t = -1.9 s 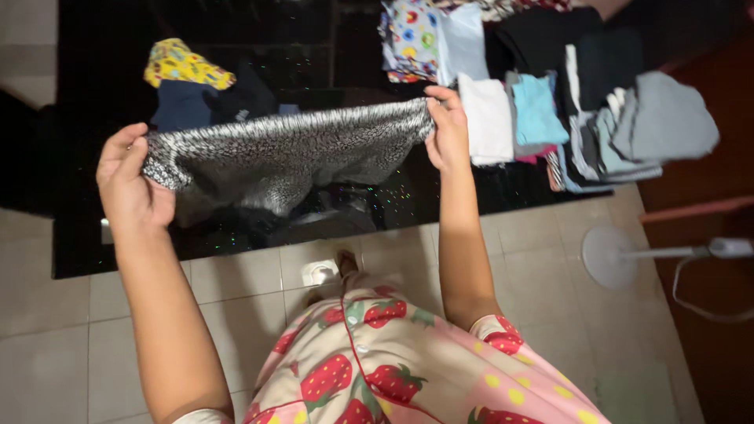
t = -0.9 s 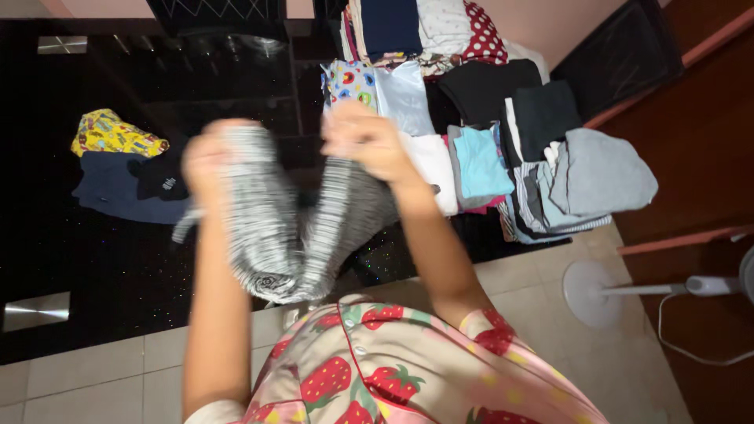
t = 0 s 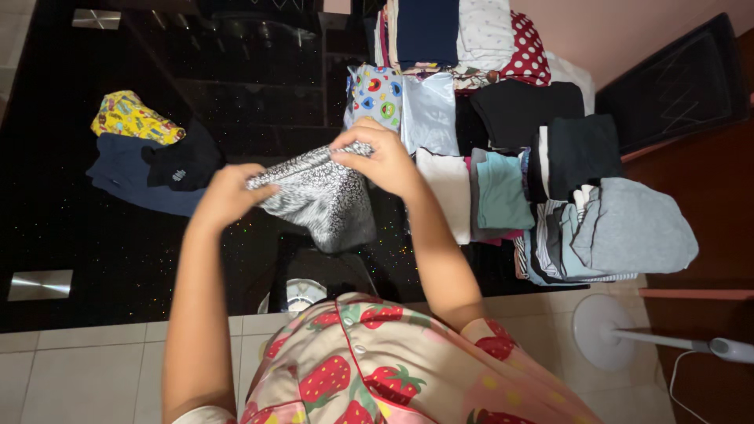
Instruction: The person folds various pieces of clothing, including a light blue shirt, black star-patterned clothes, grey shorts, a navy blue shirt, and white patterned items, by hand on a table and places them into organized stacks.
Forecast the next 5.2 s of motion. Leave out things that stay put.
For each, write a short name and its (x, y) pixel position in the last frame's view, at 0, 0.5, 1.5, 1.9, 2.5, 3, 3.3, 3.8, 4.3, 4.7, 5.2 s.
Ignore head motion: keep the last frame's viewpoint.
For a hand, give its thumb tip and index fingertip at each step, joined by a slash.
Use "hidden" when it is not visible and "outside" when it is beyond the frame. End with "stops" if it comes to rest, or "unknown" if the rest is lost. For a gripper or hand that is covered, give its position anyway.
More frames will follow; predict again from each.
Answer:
black-and-white speckled garment: (320, 198) (303, 148) (328, 241) (322, 234) (296, 235) (291, 239) (311, 240) (390, 211) (457, 129) (438, 106) (438, 119)
left hand: (277, 191)/(271, 180) (235, 136)/(233, 123) (279, 253)/(272, 253) (292, 245)/(282, 211) (308, 252)/(304, 234) (275, 236)/(254, 238) (310, 247)/(307, 241) (368, 228)/(371, 204) (424, 166)/(427, 129) (409, 149)/(405, 116) (325, 148)/(325, 137)
right hand: (335, 163)/(335, 148) (362, 138)/(366, 129) (365, 262)/(368, 251) (367, 227)/(390, 210) (333, 240)/(346, 223) (310, 239)/(318, 221) (318, 248)/(323, 237) (403, 220)/(419, 194) (461, 157)/(471, 124) (423, 151)/(427, 122) (374, 137)/(369, 124)

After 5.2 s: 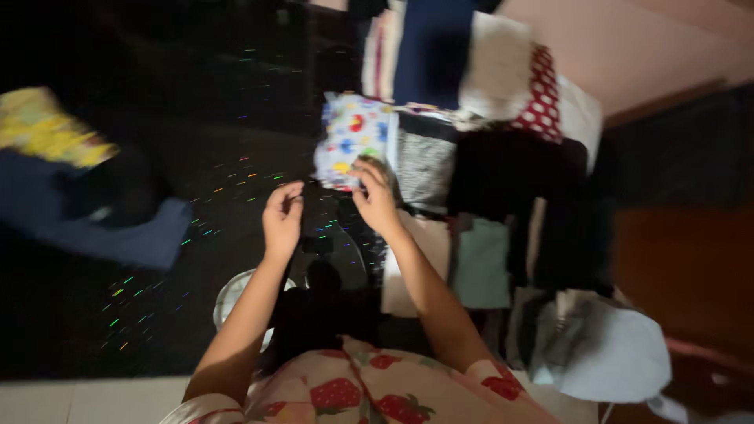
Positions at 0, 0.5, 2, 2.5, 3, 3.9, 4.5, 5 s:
black garment with small white logo: (112, 188) (112, 188) (223, 279) (241, 269) (225, 266) (252, 248) (253, 246) (266, 251)
left hand: (299, 198)/(299, 185) (161, 255)/(157, 241) (225, 285)/(215, 244) (190, 257)/(207, 210) (175, 237)/(181, 230) (197, 283)/(192, 258) (214, 287)/(203, 261) (202, 282)/(199, 247)
right hand: (356, 189)/(352, 175) (184, 229)/(164, 200) (237, 255)/(237, 239) (294, 267)/(295, 246) (308, 250)/(319, 240) (264, 268)/(260, 253) (313, 213)/(313, 223) (392, 247)/(381, 231)

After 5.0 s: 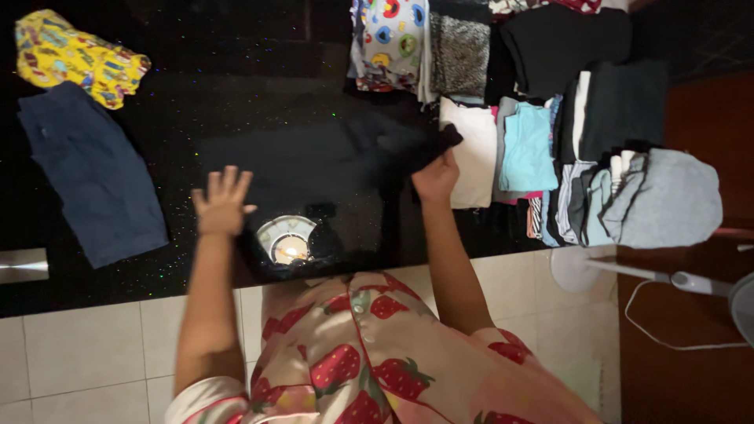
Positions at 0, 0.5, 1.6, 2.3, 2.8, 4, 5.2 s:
black garment with small white logo: (324, 159) (303, 175) (322, 191) (303, 195) (367, 222) (669, 148) (651, 108)
left hand: (254, 208)/(246, 172) (236, 183)/(229, 169) (282, 230)/(290, 214) (281, 204)/(267, 189) (346, 194)/(364, 201) (677, 134)/(670, 109) (567, 166)/(565, 143)
right hand: (447, 144)/(434, 128) (378, 178)/(371, 167) (366, 178)/(369, 165) (328, 190)/(350, 172) (393, 221)/(387, 200) (694, 171)/(706, 139) (684, 170)/(688, 136)

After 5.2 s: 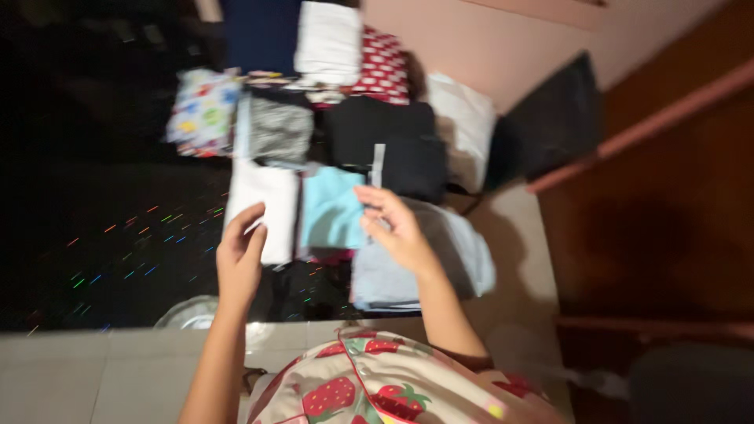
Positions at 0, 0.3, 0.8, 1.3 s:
left hand: (265, 228)/(262, 207) (116, 361)/(108, 339) outside outside
right hand: (359, 224)/(357, 193) (199, 301)/(186, 277) (23, 408)/(0, 397) (14, 329)/outside

